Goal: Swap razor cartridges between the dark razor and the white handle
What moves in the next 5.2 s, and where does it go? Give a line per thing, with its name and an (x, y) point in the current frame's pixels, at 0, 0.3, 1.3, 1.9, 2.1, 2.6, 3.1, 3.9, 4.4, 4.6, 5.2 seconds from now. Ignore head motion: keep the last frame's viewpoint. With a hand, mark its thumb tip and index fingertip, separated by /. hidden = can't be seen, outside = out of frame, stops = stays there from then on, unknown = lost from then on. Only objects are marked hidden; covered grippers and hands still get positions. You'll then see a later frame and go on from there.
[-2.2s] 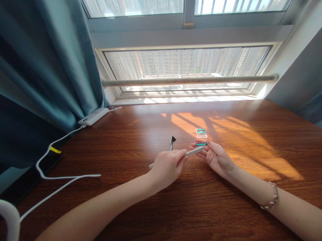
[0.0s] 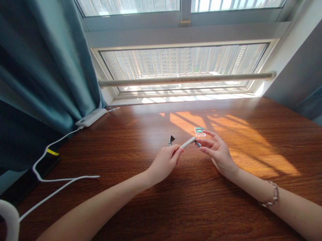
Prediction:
white toothbrush: (180, 149) (182, 151) (184, 152) (181, 148) (180, 146) (180, 148) (180, 148) (176, 171) (181, 177) (181, 179) (177, 173)
green and black razor cartridge: (198, 143) (196, 145) (196, 145) (196, 147) (197, 146) (196, 147) (198, 143) (196, 144) (196, 145) (198, 141) (212, 128)
left hand: (183, 150)/(184, 160) (185, 153)/(182, 164) (185, 154)/(184, 160) (182, 151)/(181, 152) (182, 151)/(181, 153) (181, 150)/(179, 154) (180, 150)/(180, 154) (187, 159)/(185, 158) (187, 161)/(185, 149) (186, 159)/(185, 147) (193, 149)/(189, 146)
right hand: (201, 149)/(204, 132) (198, 152)/(203, 133) (198, 152)/(204, 134) (198, 153)/(204, 134) (198, 153)/(204, 134) (198, 153)/(203, 135) (198, 149)/(204, 133) (198, 150)/(201, 136) (197, 151)/(201, 135) (199, 147)/(204, 130) (211, 129)/(216, 123)

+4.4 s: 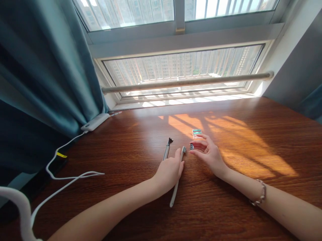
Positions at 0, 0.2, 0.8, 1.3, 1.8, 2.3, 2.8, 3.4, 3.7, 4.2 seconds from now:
clear plastic cartridge case: (197, 133) (197, 133) (197, 133) (198, 133) (184, 141) (181, 146) (182, 146) stops
green and black razor cartridge: (192, 147) (193, 143) (208, 130) (204, 132) (194, 141) (191, 145) (191, 148) stops
green and black razor cartridge: (197, 133) (197, 133) (197, 133) (198, 133) (184, 141) (182, 146) (183, 145) stops
green and black razor cartridge: (197, 131) (197, 131) (197, 131) (198, 130) (181, 138) (178, 143) (178, 144) (182, 145) (182, 147) (180, 144)
left hand: (183, 162)/(182, 150) (182, 160)/(182, 149) (189, 150)/(186, 148) (199, 139)/(196, 132) (189, 149)/(182, 138) (190, 156)/(185, 140) (185, 151)/(182, 139) (187, 154)/(183, 141) stops
right hand: (192, 153)/(197, 137) (194, 149)/(199, 132) (207, 131)/(213, 125) (203, 135)/(210, 124) (195, 148)/(202, 131) (193, 152)/(198, 135) (193, 156)/(197, 137) (193, 157)/(193, 138) (192, 157)/(194, 137) (193, 156)/(192, 140)

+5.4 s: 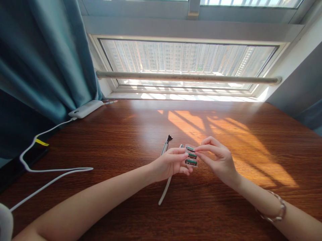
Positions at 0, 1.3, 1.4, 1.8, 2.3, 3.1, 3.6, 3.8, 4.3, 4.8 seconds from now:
white toothbrush: (170, 179) (170, 179) (170, 179) (170, 179) (170, 179) (170, 179) (170, 179) (170, 179) (172, 178) (187, 164)
clear plastic cartridge case: (191, 155) (190, 154) (190, 153) (191, 153) (192, 157) (190, 152) (190, 152) (193, 146) (206, 135) (207, 135)
green and black razor cartridge: (191, 162) (190, 160) (189, 158) (190, 159) (192, 161) (189, 158) (190, 157) (193, 151) (207, 137) (208, 138)
green and black razor cartridge: (192, 155) (193, 150) (197, 144) (198, 151) stops
green and black razor cartridge: (191, 149) (189, 147) (190, 148) (192, 148) (194, 151) (191, 151) (191, 151) (193, 146) (206, 134) (207, 135)
left hand: (190, 156)/(198, 156) (188, 152)/(196, 155) (187, 150)/(196, 153) (188, 152)/(197, 153) (190, 154)/(199, 152) (188, 152)/(195, 147) (189, 151)/(194, 149) (188, 151)/(192, 146) (181, 159)/(177, 159) (186, 148)/(179, 150)
right hand: (199, 152)/(195, 151) (198, 151)/(198, 152) (199, 147)/(200, 148) (200, 145)/(199, 145) (196, 152)/(195, 152) (197, 157)/(192, 155) (191, 161)/(193, 138) (195, 153)/(199, 130) (207, 139)/(212, 123) (193, 153)/(190, 152)

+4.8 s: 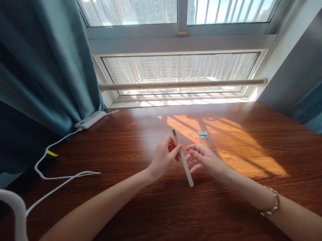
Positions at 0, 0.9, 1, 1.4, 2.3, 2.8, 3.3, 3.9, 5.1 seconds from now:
white toothbrush: (183, 157) (212, 143) (209, 140) (196, 141) (206, 148) (205, 154) (205, 153) (206, 150) (205, 155)
green and black razor cartridge: (194, 147) (198, 146) (196, 145) (186, 152) (181, 150) stops
left hand: (183, 147)/(177, 149) (195, 149)/(192, 149) (194, 148)/(193, 149) (188, 162)/(188, 146) (187, 160)/(181, 147) stops
right hand: (189, 151)/(187, 151) (204, 148)/(206, 154) (199, 145)/(202, 151) (189, 145)/(193, 153) (209, 154)/(207, 153) (209, 157)/(207, 157) (208, 157)/(206, 157) (208, 155)/(208, 154) (208, 157)/(206, 155)

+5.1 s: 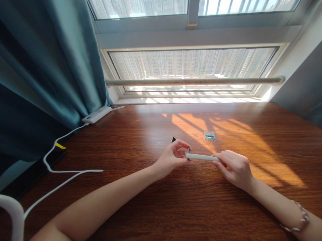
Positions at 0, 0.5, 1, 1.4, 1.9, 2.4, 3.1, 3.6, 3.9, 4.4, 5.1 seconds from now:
left hand: (193, 164)/(188, 150) (193, 165)/(190, 148) (192, 163)/(189, 143) (193, 164)/(189, 146) (192, 163)/(188, 146) (192, 163)/(189, 147) (192, 162)/(189, 146) (192, 161)/(188, 146) (193, 163)/(188, 147) (192, 160)/(191, 145) (191, 158)/(187, 146)

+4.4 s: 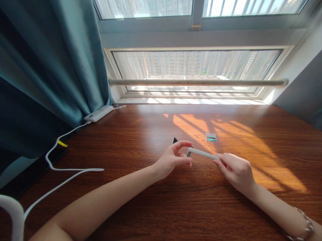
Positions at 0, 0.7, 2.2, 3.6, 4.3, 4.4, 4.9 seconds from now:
left hand: (193, 161)/(193, 146) (193, 160)/(189, 147) (192, 158)/(192, 153) stops

